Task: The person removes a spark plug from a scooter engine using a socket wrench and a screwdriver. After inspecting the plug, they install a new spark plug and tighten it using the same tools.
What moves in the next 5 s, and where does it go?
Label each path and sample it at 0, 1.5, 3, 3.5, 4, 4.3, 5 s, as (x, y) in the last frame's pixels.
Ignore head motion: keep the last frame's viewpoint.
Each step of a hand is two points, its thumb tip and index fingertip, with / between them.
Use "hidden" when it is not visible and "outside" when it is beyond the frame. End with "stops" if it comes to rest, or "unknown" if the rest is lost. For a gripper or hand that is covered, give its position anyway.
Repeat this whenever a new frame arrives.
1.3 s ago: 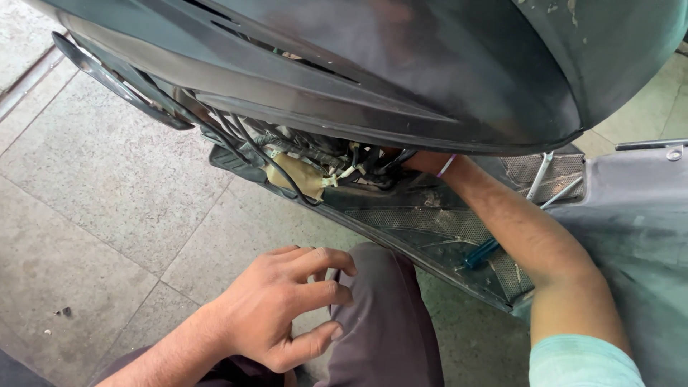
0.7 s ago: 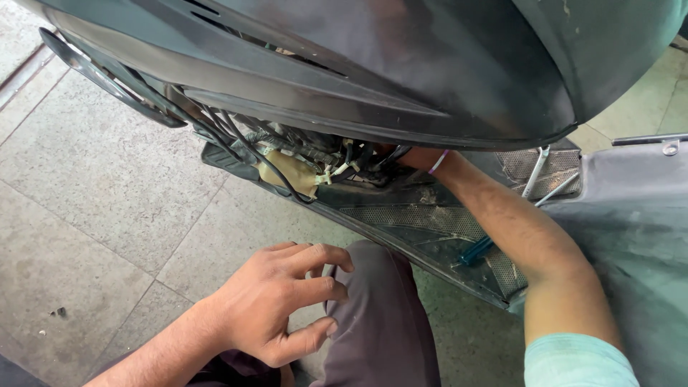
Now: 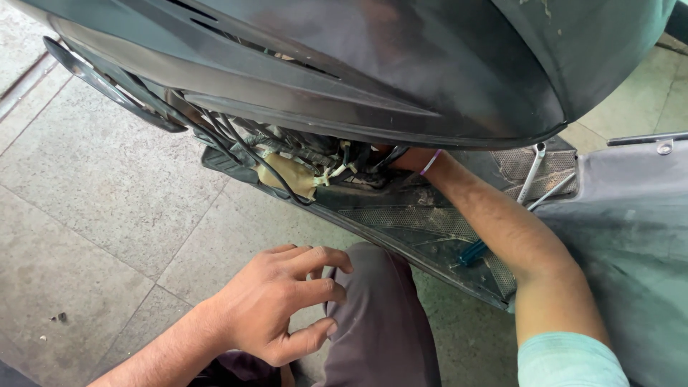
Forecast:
left hand: (321, 330)/(335, 302) (318, 334)/(336, 302) (327, 334)/(345, 307) (329, 336)/(346, 311) (339, 324)/(354, 283) (328, 331)/(325, 272) (329, 330)/(325, 276)
right hand: (373, 133)/(369, 117) (384, 122)/(374, 116) (382, 111)/(368, 100) (369, 128)/(363, 114) (364, 125)/(362, 104) (375, 124)/(371, 112) (381, 122)/(373, 109)

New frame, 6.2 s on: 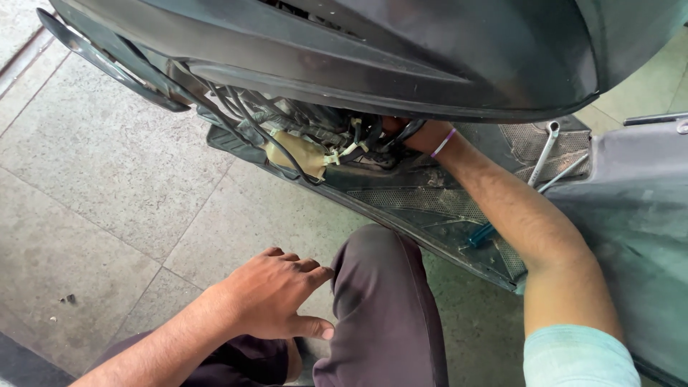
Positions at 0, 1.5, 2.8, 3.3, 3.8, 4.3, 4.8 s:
left hand: (332, 339)/(327, 268) (327, 324)/(327, 265) (324, 321)/(327, 261) stops
right hand: (382, 114)/(378, 108) (383, 115)/(377, 102) (380, 118)/(375, 106) (384, 113)/(378, 105) (402, 92)/(391, 94) (392, 99)/(381, 91) (379, 113)/(377, 104)

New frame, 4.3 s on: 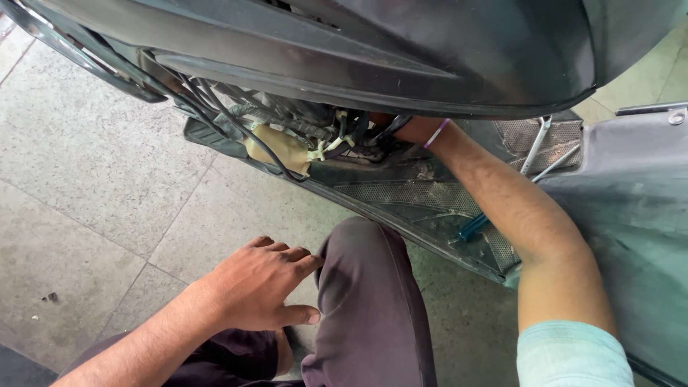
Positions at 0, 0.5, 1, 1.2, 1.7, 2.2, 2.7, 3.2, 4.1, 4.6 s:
silver ring spanner: (530, 160) (530, 160) (517, 168) (514, 170) (500, 155) (504, 180) (456, 144) hidden hidden (448, 126)
left hand: (314, 319)/(319, 254) (312, 321)/(317, 258) (311, 277)/(315, 237) (341, 269)/(340, 241) (407, 177)/(396, 154) (421, 178)/(409, 152) (427, 167)/(413, 149) (422, 123)/(397, 106) (419, 118)/(421, 132) (418, 112)/(424, 131)
right hand: (381, 93)/(370, 85) (368, 107)/(366, 98) (521, 100)/(532, 91) (513, 141)/(530, 143) (485, 132)/(496, 124) (540, 121)/(531, 112) (456, 154)/(460, 142) (445, 104)/(447, 80) (449, 101)/(459, 70) (438, 121)/(443, 112)

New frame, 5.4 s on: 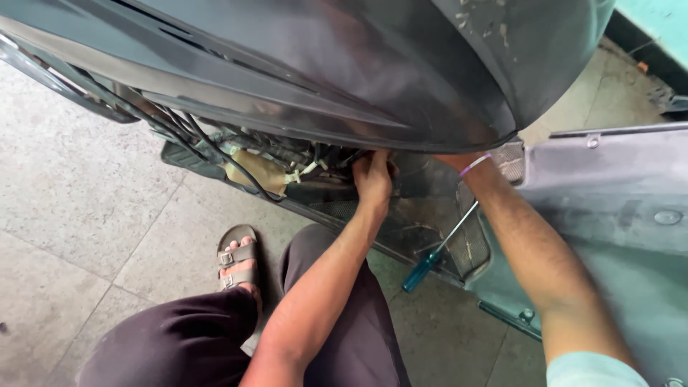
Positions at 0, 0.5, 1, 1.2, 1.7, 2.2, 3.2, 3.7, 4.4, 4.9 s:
silver ring spanner: hidden hidden hidden hidden hidden hidden (471, 178) (490, 177) stops
silver spark plug socket: hidden hidden hidden hidden hidden hidden hidden hidden (422, 161) (452, 186)
left hand: (384, 141)/(391, 155) (389, 143)/(397, 147) (398, 146)/(402, 146) (393, 146)/(400, 154) (387, 142)/(398, 154) (392, 142)/(398, 153) (436, 252)/(419, 232) (429, 259)/(422, 242) (409, 275)/(406, 256) (414, 273)/(411, 258)
right hand: (409, 127)/(414, 99) (407, 141)/(410, 119) (413, 106)/(412, 87) (421, 114)/(420, 91) (419, 126)/(417, 101) (423, 133)/(426, 103) (456, 200)/(480, 186) (352, 152)/(353, 150) (427, 162)/(430, 162) (360, 157)/(359, 155)

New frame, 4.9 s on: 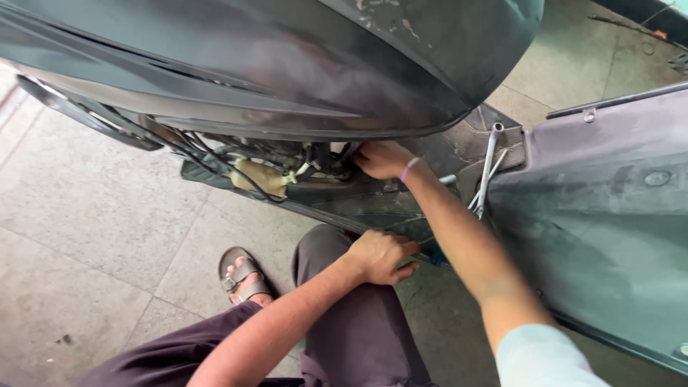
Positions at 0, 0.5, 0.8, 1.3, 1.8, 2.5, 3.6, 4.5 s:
black spark plug cap: hidden hidden (384, 159) (405, 179) (397, 181) (380, 192) (402, 181) (404, 187)
left hand: (413, 268)/(411, 253) (406, 250)/(403, 242) (367, 170)/(371, 153) (371, 168)/(388, 155) (367, 167)/(378, 162) (353, 184)/(353, 174) (382, 167)/(383, 161) (380, 180)/(385, 171)
right hand: (359, 159)/(359, 158) (361, 162)/(358, 154) (391, 153)/(387, 141) (398, 173)/(397, 170) (404, 169)/(392, 169) (397, 185)/(369, 184) (408, 180)/(396, 180) (411, 188)/(400, 188)

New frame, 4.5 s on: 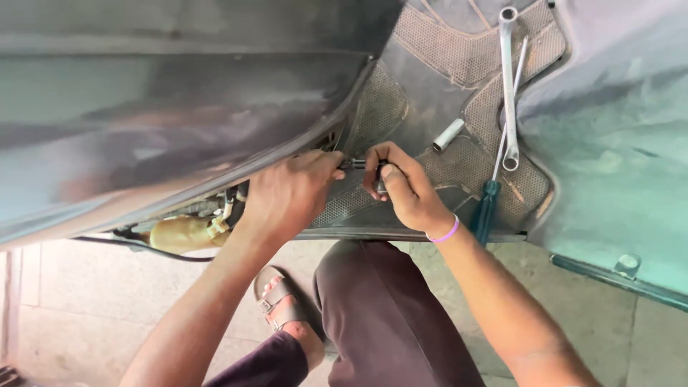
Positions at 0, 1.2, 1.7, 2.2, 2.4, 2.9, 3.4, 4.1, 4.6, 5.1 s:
black spark plug cap: (374, 167) (344, 128) (319, 124) hidden hidden hidden hidden hidden hidden hidden
left hand: (334, 172)/(336, 154) (293, 188)/(292, 161) (205, 144)/(212, 132) (208, 121)/(204, 126) (199, 119)/(193, 118) (160, 140)/(164, 146) (147, 143)/(140, 129) (146, 140)/(153, 146) (157, 139)/(166, 145) (162, 130)/(161, 129)
right hand: (383, 166)/(369, 170) (340, 117)/(339, 112) (325, 108)/(330, 86) (289, 112)/(299, 99) (281, 140)/(282, 131) (282, 134)/(264, 117) (288, 129)/(278, 109) (301, 118)/(300, 103) (288, 116)/(306, 84) (289, 121)/(315, 77)

